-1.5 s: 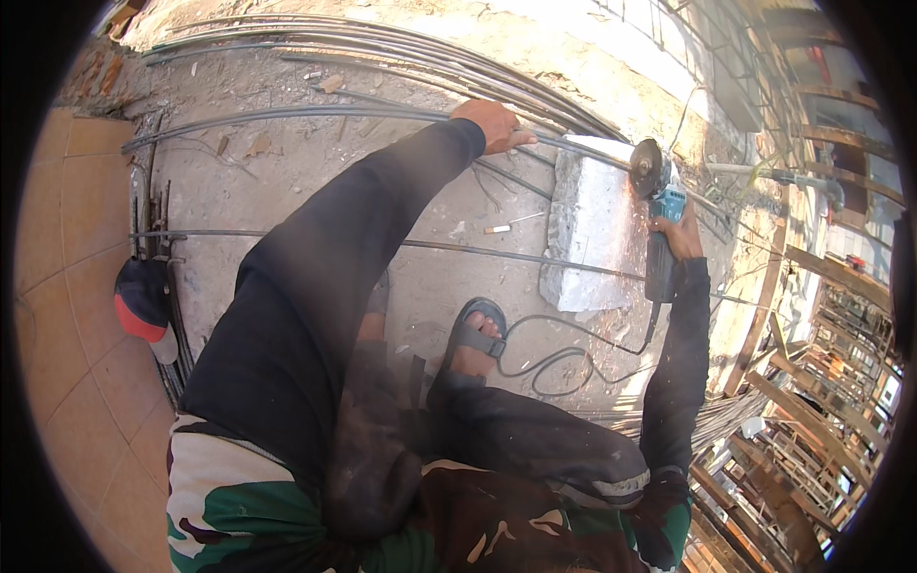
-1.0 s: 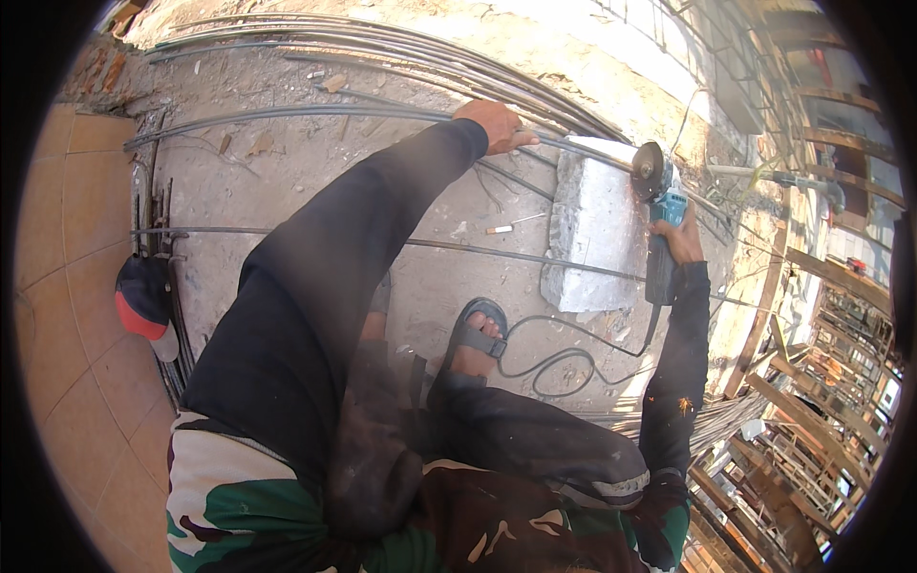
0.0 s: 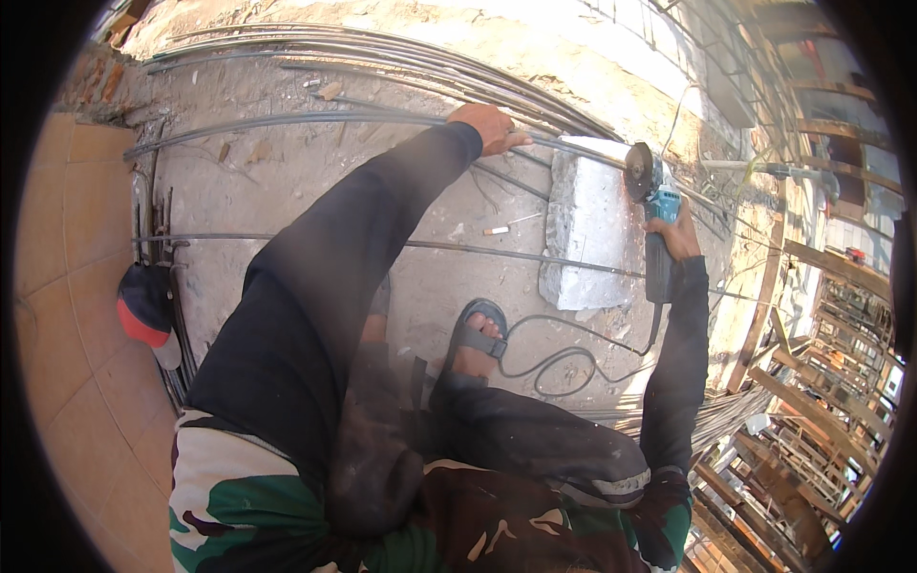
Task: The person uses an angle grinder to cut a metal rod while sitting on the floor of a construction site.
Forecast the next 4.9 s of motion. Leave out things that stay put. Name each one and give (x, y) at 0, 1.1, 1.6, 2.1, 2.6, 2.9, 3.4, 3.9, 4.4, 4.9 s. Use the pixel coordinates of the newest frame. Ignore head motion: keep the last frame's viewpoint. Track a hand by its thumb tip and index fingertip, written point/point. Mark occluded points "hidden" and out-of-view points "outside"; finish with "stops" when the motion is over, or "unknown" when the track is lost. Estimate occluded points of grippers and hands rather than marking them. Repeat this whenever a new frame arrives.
teal angle grinder: (659, 218) (678, 231) (679, 257) (672, 320) (618, 345) (613, 340) (599, 341) (601, 340) (611, 343) (595, 344)
shorter steel rod: (384, 117) (384, 119) (407, 118) (419, 122) (409, 117) (406, 116) (414, 117) (404, 121) (381, 115) (358, 116)
steel rod: (384, 113) (384, 115) (406, 112) (419, 117) (410, 112) (407, 111) (414, 112) (405, 115) (377, 120) (359, 120)
left hand: (530, 140)/(498, 133) (529, 141)/(495, 137) (525, 139)/(486, 133) (512, 140)/(482, 129) (503, 132)/(475, 122) (495, 131)/(470, 119) (500, 132)/(475, 121) (499, 137)/(479, 122) (451, 132)/(450, 110) (311, 126)/(326, 103)
right hand: (651, 223)/(666, 196) (669, 237)/(684, 225) (676, 251)/(668, 252) (681, 321)/(665, 300) (620, 341)/(608, 333) (619, 331)/(609, 328) (610, 329)/(594, 345) (611, 329)/(595, 350) (620, 342)/(625, 367) (558, 218)/(562, 197)

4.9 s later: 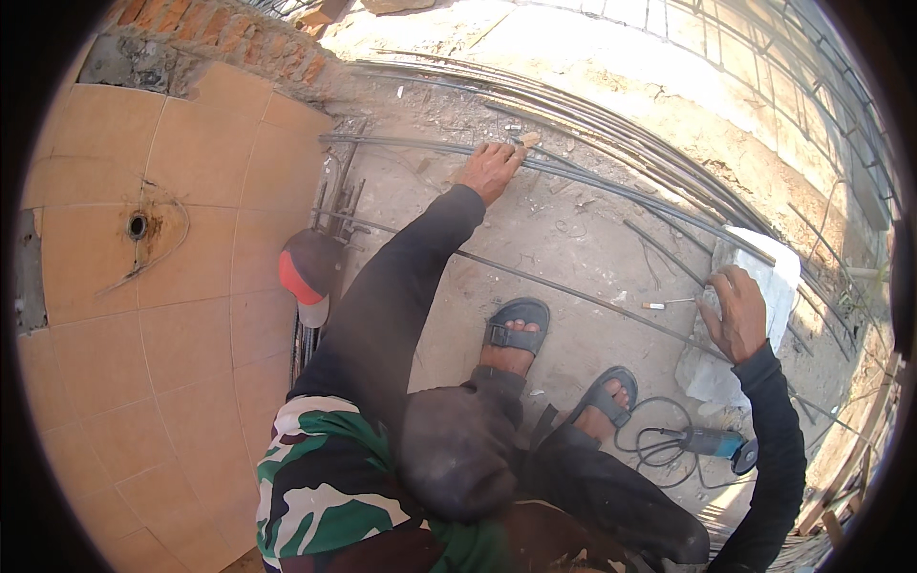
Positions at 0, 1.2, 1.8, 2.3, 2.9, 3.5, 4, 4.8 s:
shorter steel rod: (552, 168) (607, 116) (628, 129) (648, 199) (544, 271) (538, 279) (530, 277) (553, 287)
steel rod: (552, 172) (608, 110) (630, 125) hidden hidden hidden hidden hidden
left hand: (508, 166)/(524, 148) (538, 87)/(551, 76) (527, 88)/(543, 78) (515, 135)/(523, 127) (505, 261)/(508, 259) (500, 265)/(494, 271) (478, 257)/(459, 263) (555, 291)/(537, 295)
right hand: (709, 303)/(716, 283) (734, 186)/(730, 169) (714, 177)/(714, 171) (713, 246)/(713, 238) (673, 326)/(674, 321) (672, 330)/(673, 331) (662, 328)/(664, 329) (671, 342)/(682, 334)

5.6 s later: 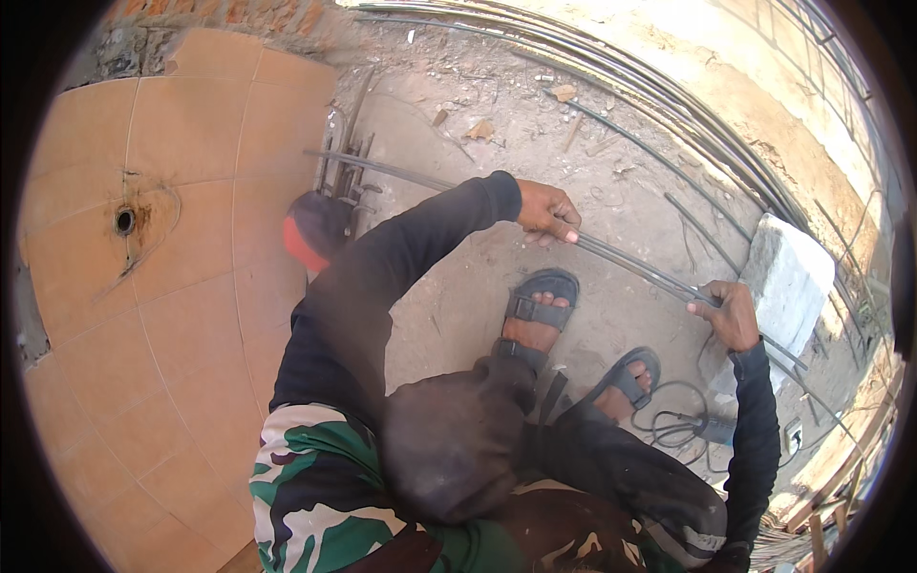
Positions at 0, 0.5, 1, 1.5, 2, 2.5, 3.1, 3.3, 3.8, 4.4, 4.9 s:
shorter steel rod: (573, 236) (550, 228) (558, 246) (554, 250) (560, 243) (591, 254) (611, 257) (630, 269) (615, 252) (592, 250) (609, 237)
long steel rod: (630, 269) (630, 269) (630, 269) (630, 269) (630, 269) (630, 269) (630, 269) (686, 324) (688, 290) (651, 281) (663, 271)
left hand: (577, 240)/(558, 245) (514, 208)/(502, 216) (511, 228)/(499, 228) (507, 232)/(494, 233) (495, 214)/(472, 220) (498, 225)/(481, 228) (531, 238)/(516, 221) (543, 244)/(528, 228) (537, 223)/(507, 228) (545, 233)/(524, 230) (550, 222)/(535, 213)
right hand: (692, 309)/(704, 301) (685, 304)/(689, 293) (682, 313)/(685, 303) (689, 313)/(690, 306) (694, 300)/(693, 292) (680, 295)/(684, 287) (784, 342)/(806, 349) (801, 413)/(793, 419) (806, 370)/(802, 365) (806, 380)/(796, 377) (812, 373)/(805, 370)

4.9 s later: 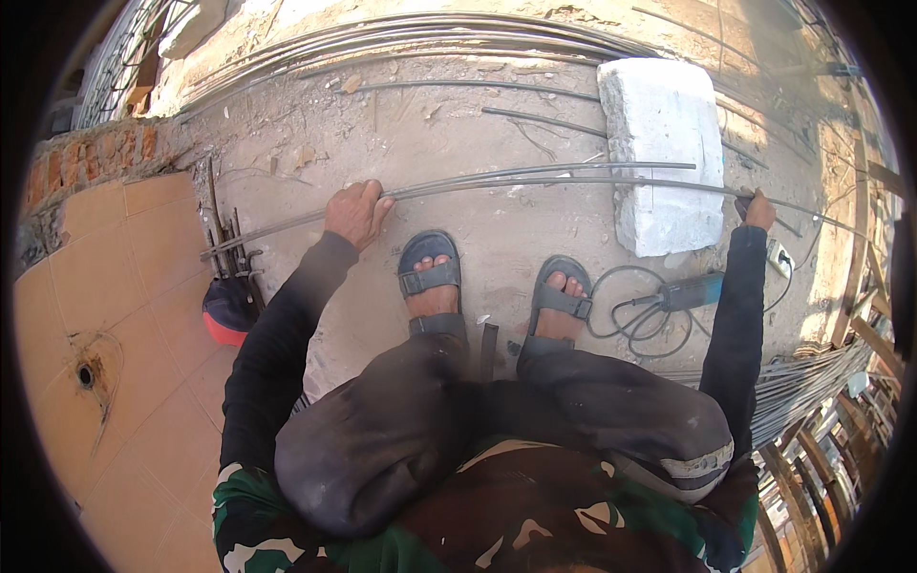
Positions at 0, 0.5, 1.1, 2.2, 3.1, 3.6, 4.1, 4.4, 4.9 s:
shorter steel rod: (447, 180) (441, 187) (433, 186) (434, 214) (437, 218) (430, 207) stops
long steel rod: (533, 180) (524, 190) (518, 195) (518, 199) (517, 198) (516, 203) (520, 206) (514, 196) (516, 196)
left hand: (384, 201)/(371, 202) (397, 212)/(379, 202) (382, 198)/(366, 196) (377, 222)/(369, 230) (366, 222)/(358, 232) (381, 216)/(360, 227) (375, 227)/(359, 224) (371, 235)/(365, 229) (369, 233)/(363, 231)
right hand: (754, 184)/(746, 186) (729, 145)/(748, 139) (536, 174)/(539, 164) (531, 207)/(530, 197) (543, 213)/(524, 185) (540, 207)/(546, 185) stops

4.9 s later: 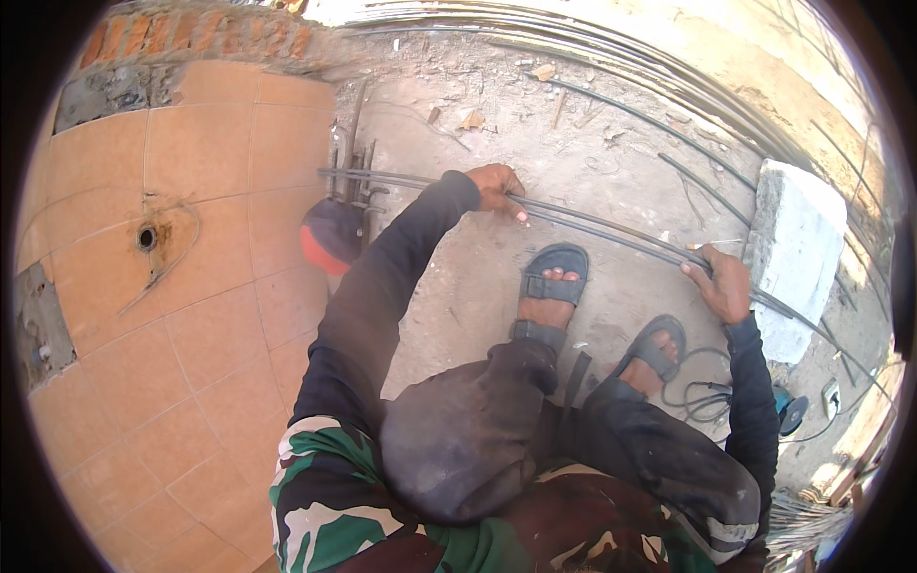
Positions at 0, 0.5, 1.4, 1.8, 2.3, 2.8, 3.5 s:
teal angle grinder: (784, 407) (784, 407) (784, 407) (784, 407) (762, 397) (764, 408) (837, 346)
left hand: (524, 219)/(517, 214) (560, 215)/(542, 220) (590, 214)/(556, 223) (583, 209)/(555, 217) (618, 198)/(602, 199) (702, 350)/(712, 328) (747, 382)/(777, 314)
right hand: (686, 267)/(699, 256) (677, 267)/(695, 261) (677, 266)/(694, 259) (717, 277)/(735, 272) (769, 395)/(751, 404) (774, 392)/(763, 392) (838, 362)/(830, 314)

